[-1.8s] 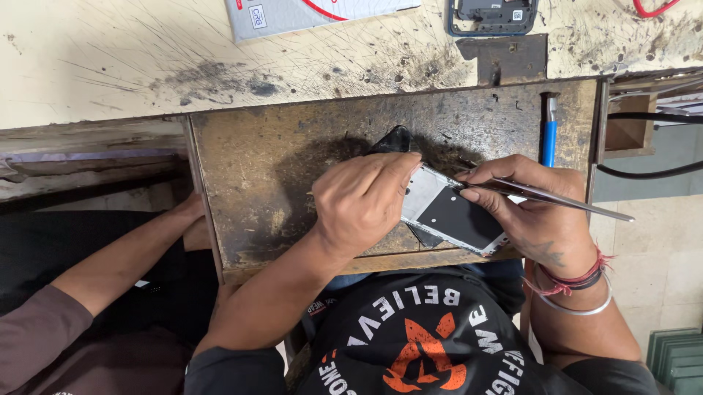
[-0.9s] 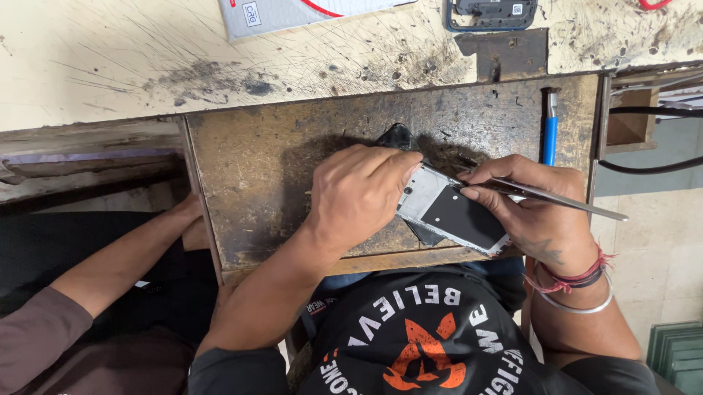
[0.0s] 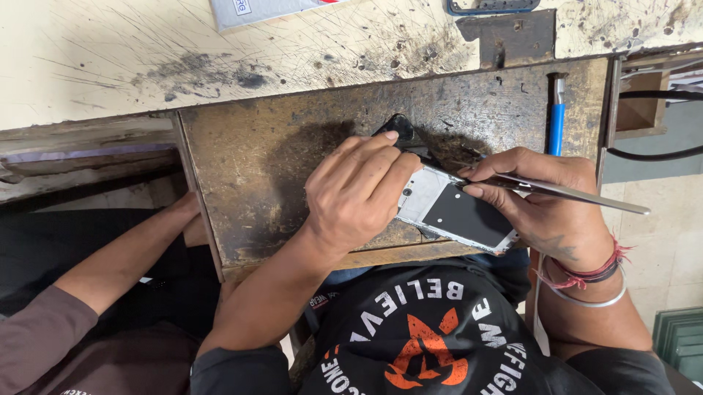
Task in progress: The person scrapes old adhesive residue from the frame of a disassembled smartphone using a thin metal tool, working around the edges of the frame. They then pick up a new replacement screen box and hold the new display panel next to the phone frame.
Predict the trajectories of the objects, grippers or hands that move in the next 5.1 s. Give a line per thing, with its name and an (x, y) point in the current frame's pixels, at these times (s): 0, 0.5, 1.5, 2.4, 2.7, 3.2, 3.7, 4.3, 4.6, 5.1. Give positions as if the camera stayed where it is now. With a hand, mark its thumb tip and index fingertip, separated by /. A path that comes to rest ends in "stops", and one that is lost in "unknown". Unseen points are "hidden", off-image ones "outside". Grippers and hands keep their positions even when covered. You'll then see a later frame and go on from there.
silver and black phone frame: (456, 211) (465, 201) (483, 145) (484, 152) (494, 156) (510, 152) (539, 152) (560, 166) (556, 165) (565, 169)
long metal tweezers: (562, 192) (581, 180) (507, 210) (532, 194) (604, 168) (671, 153) (691, 163) outside outside outside
left hand: (410, 159)/(409, 157) (424, 162)/(412, 137) (442, 186)/(455, 138) (448, 183)/(456, 141) (453, 189)/(465, 146) (463, 189)/(477, 144) (492, 196)/(503, 146) (517, 207)/(529, 159) (515, 207)/(525, 160) (514, 212)/(522, 163)
right hand: (468, 193)/(478, 176) (484, 184)/(496, 169) (435, 183)/(450, 179) (464, 163)/(479, 165) (527, 131)/(547, 136) (582, 107)/(605, 110) (629, 100)/(659, 109) (669, 114)/outside (651, 109)/(691, 116) (662, 118)/(688, 127)

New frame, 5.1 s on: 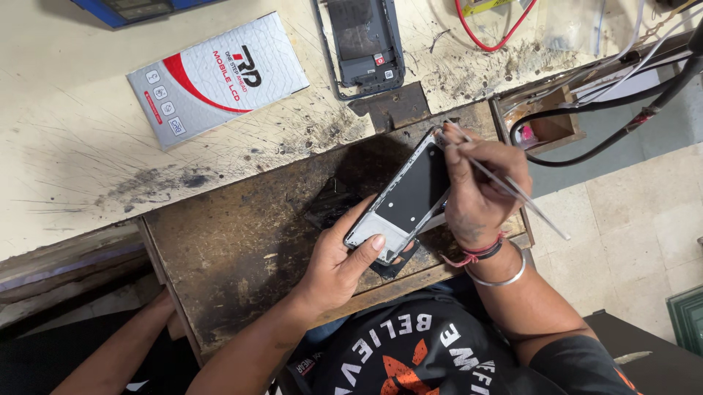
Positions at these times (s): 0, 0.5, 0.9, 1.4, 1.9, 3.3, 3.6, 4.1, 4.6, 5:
silver and black phone frame: (408, 195) (398, 197) (395, 189) (390, 202) (360, 246) (360, 241) (360, 241) (361, 240) stops
long metal tweezers: (506, 184) (469, 192) (412, 283) (481, 209) (410, 210) (425, 221) (424, 224) (424, 226) (426, 229) (434, 233)
left hand: (381, 236)/(388, 197) (373, 240)/(380, 198) (365, 244)/(357, 197) (373, 253)/(364, 221) (345, 231)/(351, 217) (356, 234)/(353, 197) stops
right hand: (451, 148)/(468, 150) (428, 161)/(439, 160) (349, 257)/(351, 260) (424, 189)/(464, 157) (373, 209)/(377, 190) (370, 210)/(376, 206) (371, 206)/(377, 202) (372, 205)/(379, 204) (373, 201)/(387, 201) (379, 204)/(392, 204)

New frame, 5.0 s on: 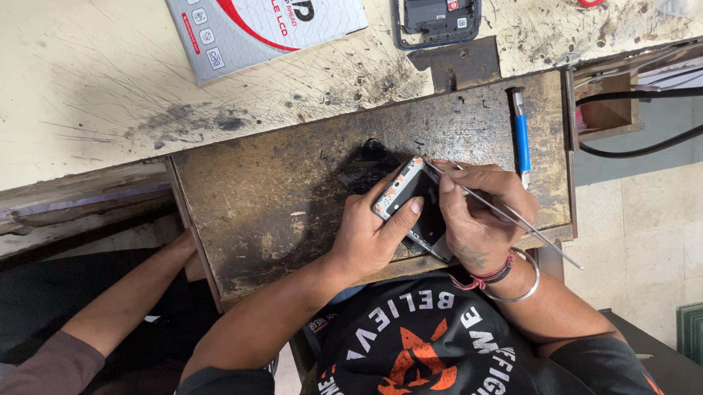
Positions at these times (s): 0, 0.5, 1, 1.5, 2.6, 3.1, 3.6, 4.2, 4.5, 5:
silver and black phone frame: (424, 211) (424, 212) (423, 209) (425, 211) (420, 211) (420, 210) (439, 216) (435, 172) stops
long metal tweezers: (504, 214) (496, 215) (496, 214) (495, 218) (493, 218) (500, 220) (509, 198) (461, 228) stops
left hand: (420, 202)/(415, 165) (420, 202)/(414, 163) (418, 199)/(414, 159) (419, 203)/(416, 161) (415, 202)/(412, 162) (416, 201)/(411, 158) (410, 212)/(427, 174) (411, 201)/(418, 151) (410, 200)/(418, 152) (409, 195)/(419, 153)
right hand: (445, 175)/(461, 177) (443, 177)/(456, 177) (446, 177)/(460, 179) (443, 179)/(457, 179) (440, 182)/(451, 182) (449, 185)/(459, 187) (442, 181)/(452, 173) (402, 203)/(413, 207) (394, 201)/(407, 205) (398, 195)/(408, 198)

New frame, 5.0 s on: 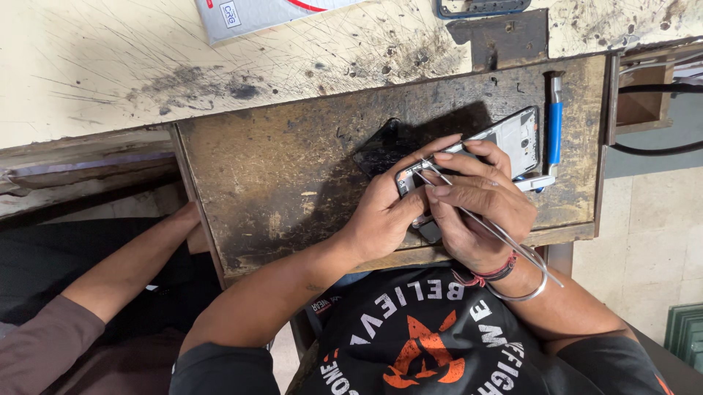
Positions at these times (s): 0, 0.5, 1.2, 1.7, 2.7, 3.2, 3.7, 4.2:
long metal tweezers: (491, 225) (497, 225) (494, 226) (491, 228) (521, 207) (574, 190) (621, 182) (627, 176)
right hand: (427, 186)/(440, 192) (435, 183)/(449, 190) (429, 188)/(445, 196) (424, 191)/(439, 197) (459, 167)/(474, 172) (504, 133)/(521, 139) (542, 127)/(565, 132) (578, 119)/(600, 128)

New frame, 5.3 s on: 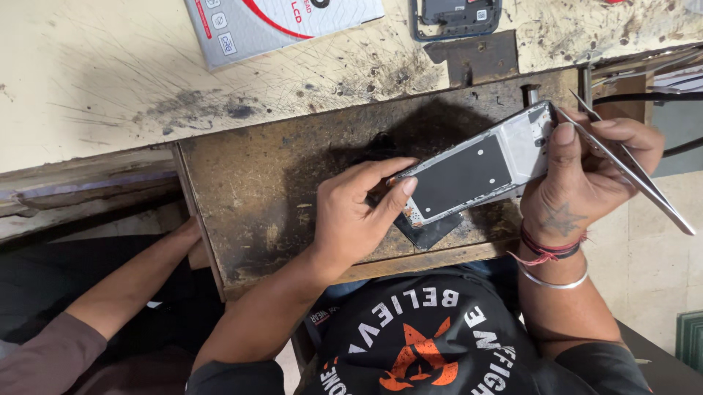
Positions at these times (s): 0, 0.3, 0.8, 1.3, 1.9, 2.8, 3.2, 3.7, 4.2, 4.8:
silver and black phone frame: (476, 167) (482, 173) (494, 207) (492, 242) (476, 271) (480, 296) (469, 292) (469, 295) (470, 298) (467, 308)
long metal tweezers: (626, 165) (625, 167) (645, 203) (646, 217) (625, 257) (622, 258) (612, 263) (599, 275) (584, 280) (594, 276)
left hand: (411, 184)/(408, 162) (411, 183)/(412, 172) (414, 219)/(408, 224) (427, 259)/(407, 258) (398, 280)/(396, 272) (435, 315)/(428, 293) (418, 299)/(411, 292) (408, 304)/(400, 307) (404, 312)/(404, 299) (418, 325)/(410, 312)
right hand: (565, 128)/(603, 133) (560, 136)/(600, 145) (570, 152)/(606, 154) (566, 179)/(597, 177) (549, 221)/(571, 209) (544, 231)/(566, 217) (538, 236)/(560, 221) (526, 245)/(544, 232) (513, 256)/(531, 242) (523, 254)/(539, 238)

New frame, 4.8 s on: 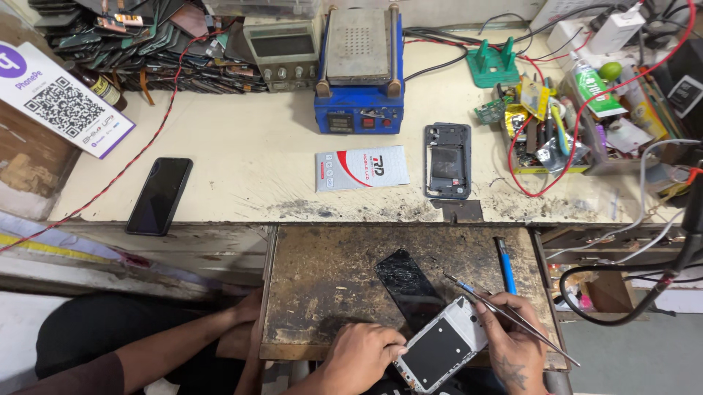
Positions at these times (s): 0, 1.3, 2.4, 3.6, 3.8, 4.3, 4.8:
silver and black phone frame: (443, 347) (437, 358) (441, 339) (444, 321) (444, 322) (441, 322) (440, 316)
long metal tweezers: (529, 327) (520, 331) (517, 320) (525, 311) (524, 311) (519, 311) (507, 302)
left hand: (405, 350)/(401, 345) (402, 351)/(398, 342) (398, 340)/(394, 338) (401, 326)/(407, 317) (401, 328)/(406, 319) (392, 335)/(392, 331) (393, 334)/(391, 333)
right hand: (481, 309)/(491, 299) (478, 314)/(487, 310) (475, 302)/(488, 296) (481, 293)/(503, 292) (481, 292)/(502, 294) (475, 292)/(497, 293) (467, 285)/(484, 281)

